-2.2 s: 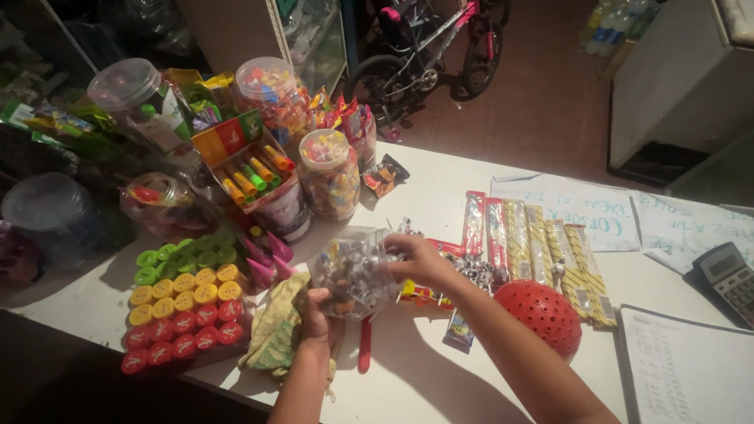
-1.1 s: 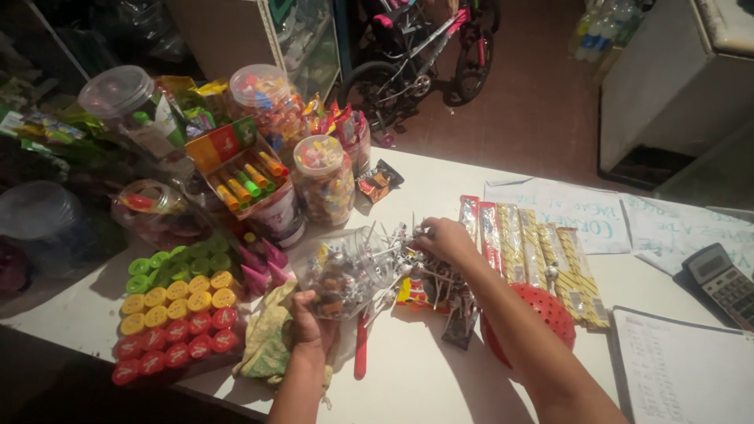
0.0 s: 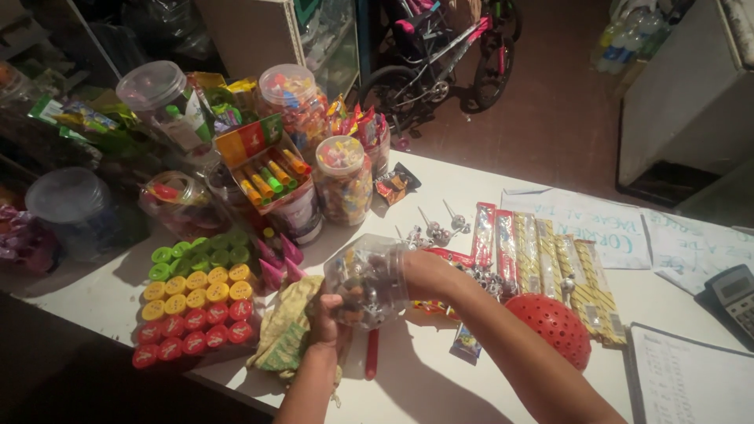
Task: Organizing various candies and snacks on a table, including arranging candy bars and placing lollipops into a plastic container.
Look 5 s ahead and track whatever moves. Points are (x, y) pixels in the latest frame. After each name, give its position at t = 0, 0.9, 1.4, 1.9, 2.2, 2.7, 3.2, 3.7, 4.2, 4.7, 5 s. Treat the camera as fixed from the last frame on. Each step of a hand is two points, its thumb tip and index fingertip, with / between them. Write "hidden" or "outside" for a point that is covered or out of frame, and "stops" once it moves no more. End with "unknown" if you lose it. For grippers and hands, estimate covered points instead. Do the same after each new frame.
bunch of silver-wrapped lollipops: hidden hidden hidden hidden hidden hidden hidden hidden (404, 262) (432, 241) (429, 243)
left hand: (338, 297)/(351, 286) (327, 293)/(343, 286) (326, 293)/(346, 286) (330, 287)/(339, 279) (329, 295)/(343, 285) (329, 292)/(338, 294) (316, 294)/(322, 297) (321, 297)/(325, 302) (322, 293)/(329, 289) stops
right hand: (380, 294)/(374, 274) (436, 247)/(432, 250) (435, 235)/(437, 243) (379, 303)/(356, 275) (367, 306)/(361, 283) (374, 309)/(363, 293) (372, 311)/(357, 288) (369, 299)/(369, 302) (421, 275)/(419, 272) (443, 243)/(449, 249) (446, 251)/(444, 244)

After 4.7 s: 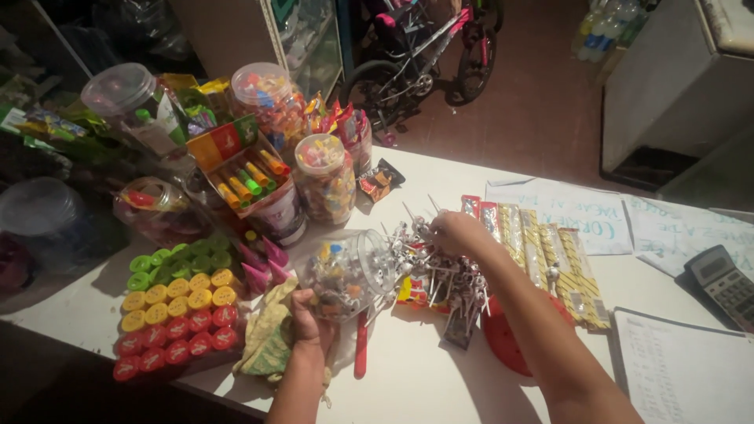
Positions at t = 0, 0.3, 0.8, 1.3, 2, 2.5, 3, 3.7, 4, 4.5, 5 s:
bunch of silver-wrapped lollipops: hidden hidden hidden hidden hidden hidden hidden (364, 266) (393, 242) (440, 233) hidden
right hand: (429, 238)/(436, 243) (433, 246)/(431, 238) (382, 282)/(373, 268) (355, 295)/(359, 276) (358, 285)/(362, 271) (374, 277)/(375, 276) (378, 282)/(388, 284) (390, 268)/(383, 258) (433, 241)/(411, 229) (463, 240)/(461, 241) (444, 247)/(436, 234)

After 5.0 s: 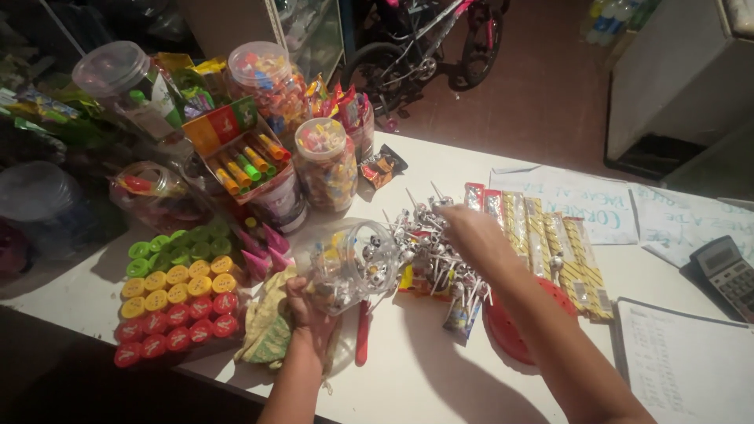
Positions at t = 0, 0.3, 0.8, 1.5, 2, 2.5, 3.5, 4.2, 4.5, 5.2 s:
left hand: (304, 280)/(316, 271) (306, 281)/(320, 272) (307, 277)/(322, 272) (304, 278)/(320, 268) (307, 276)/(328, 261) (307, 281)/(326, 271) (306, 279)/(327, 269) (311, 276)/(330, 266) (312, 275)/(334, 262) (303, 271)/(315, 275)
right hand: (447, 235)/(438, 222) (381, 264)/(366, 253) (395, 257)/(389, 258) (461, 232)/(464, 224) (380, 287)/(377, 275) (395, 274)/(382, 265) (376, 270)/(379, 282) (380, 269)/(384, 279) (380, 271)/(389, 282) (392, 256)/(378, 262)

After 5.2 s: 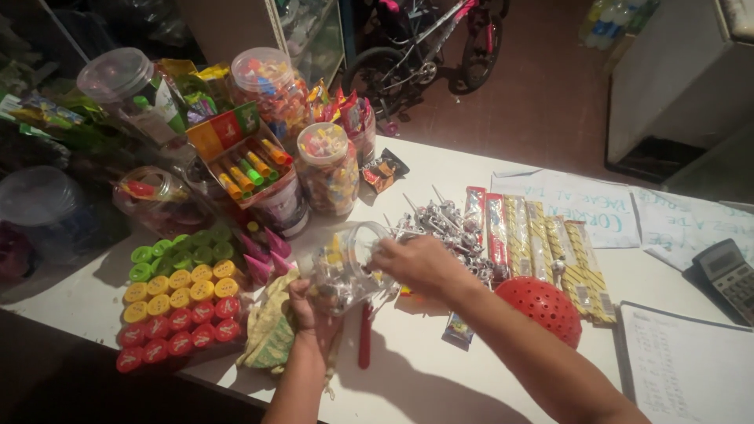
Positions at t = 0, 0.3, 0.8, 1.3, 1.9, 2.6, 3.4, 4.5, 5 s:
clear plastic candy jar: (351, 269) (350, 270) (354, 275) (359, 282) (362, 282) (353, 270) (352, 274) (357, 288) (352, 272)
left hand: (305, 276)/(317, 280) (310, 277)/(322, 280) (307, 269)/(337, 287) (315, 284)/(320, 294) (323, 279)/(335, 278) (312, 270)/(328, 280) (315, 274)/(334, 267) (312, 275)/(331, 277) (305, 268)/(325, 277)
right hand: (394, 262)/(379, 267) (445, 231)/(447, 231) (396, 266)/(392, 264) (342, 287)/(342, 269) (341, 289)/(343, 271) (373, 272)/(370, 271) (475, 229)/(472, 226) (368, 296)/(369, 295) (400, 278)/(394, 275)

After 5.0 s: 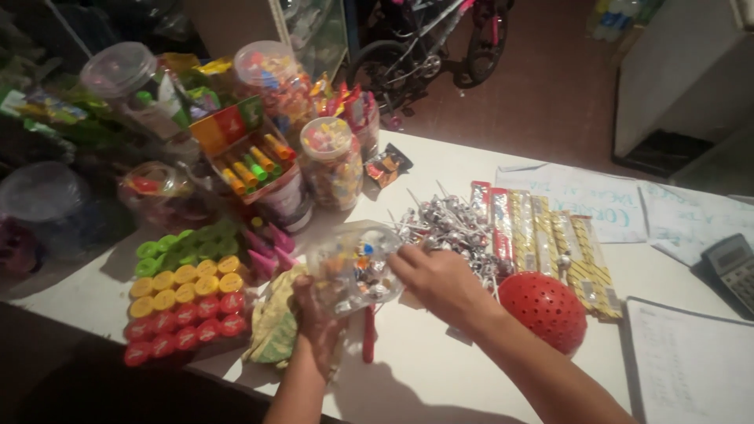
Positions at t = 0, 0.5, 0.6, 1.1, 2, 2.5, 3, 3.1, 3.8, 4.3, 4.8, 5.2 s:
clear plastic candy jar: (356, 269) (353, 266) (352, 266) (360, 264) (454, 234) (460, 232) (481, 253) (478, 256) (470, 242) (473, 249) (470, 241) (469, 241)
bunch of silver-wrapped lollipops: hidden hidden hidden hidden hidden hidden hidden hidden hidden (487, 213) (409, 242) (418, 228)
left hand: (309, 264)/(328, 273) (305, 268)/(316, 275) (304, 272)/(318, 276) (319, 271)/(347, 261) (414, 221)/(448, 223) (419, 228)/(459, 226) (426, 227)/(431, 206) (450, 247)/(461, 231) (483, 269)/(479, 274) (487, 222)/(487, 203) (406, 256)/(393, 248) (419, 225)/(414, 218)
right hand: (404, 275)/(398, 271) (480, 231)/(478, 230) (465, 231)/(460, 226) (378, 272)/(367, 273) (466, 241)/(461, 217) (499, 270)/(508, 234) (494, 294)/(497, 289) (490, 295)/(493, 289) (489, 276)/(486, 270) (488, 276)/(489, 273) stops

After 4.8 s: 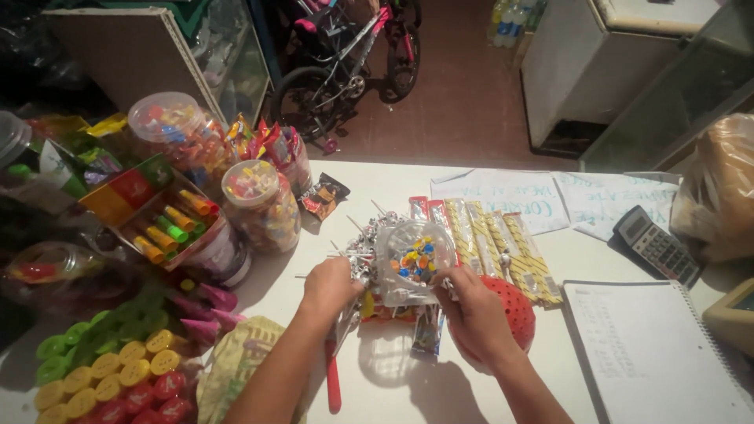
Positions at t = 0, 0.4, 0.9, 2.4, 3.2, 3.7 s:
left hand: (358, 284)/(344, 279) (364, 253)/(358, 246) (421, 266)/(416, 262) (401, 249)/(395, 257) (318, 256)/(316, 256) (281, 314)/(292, 309)
right hand: (437, 290)/(436, 285) (436, 287)/(435, 286) (433, 290)/(434, 288) (436, 289)/(438, 286) (436, 294)/(433, 277) (451, 256)/(440, 233)

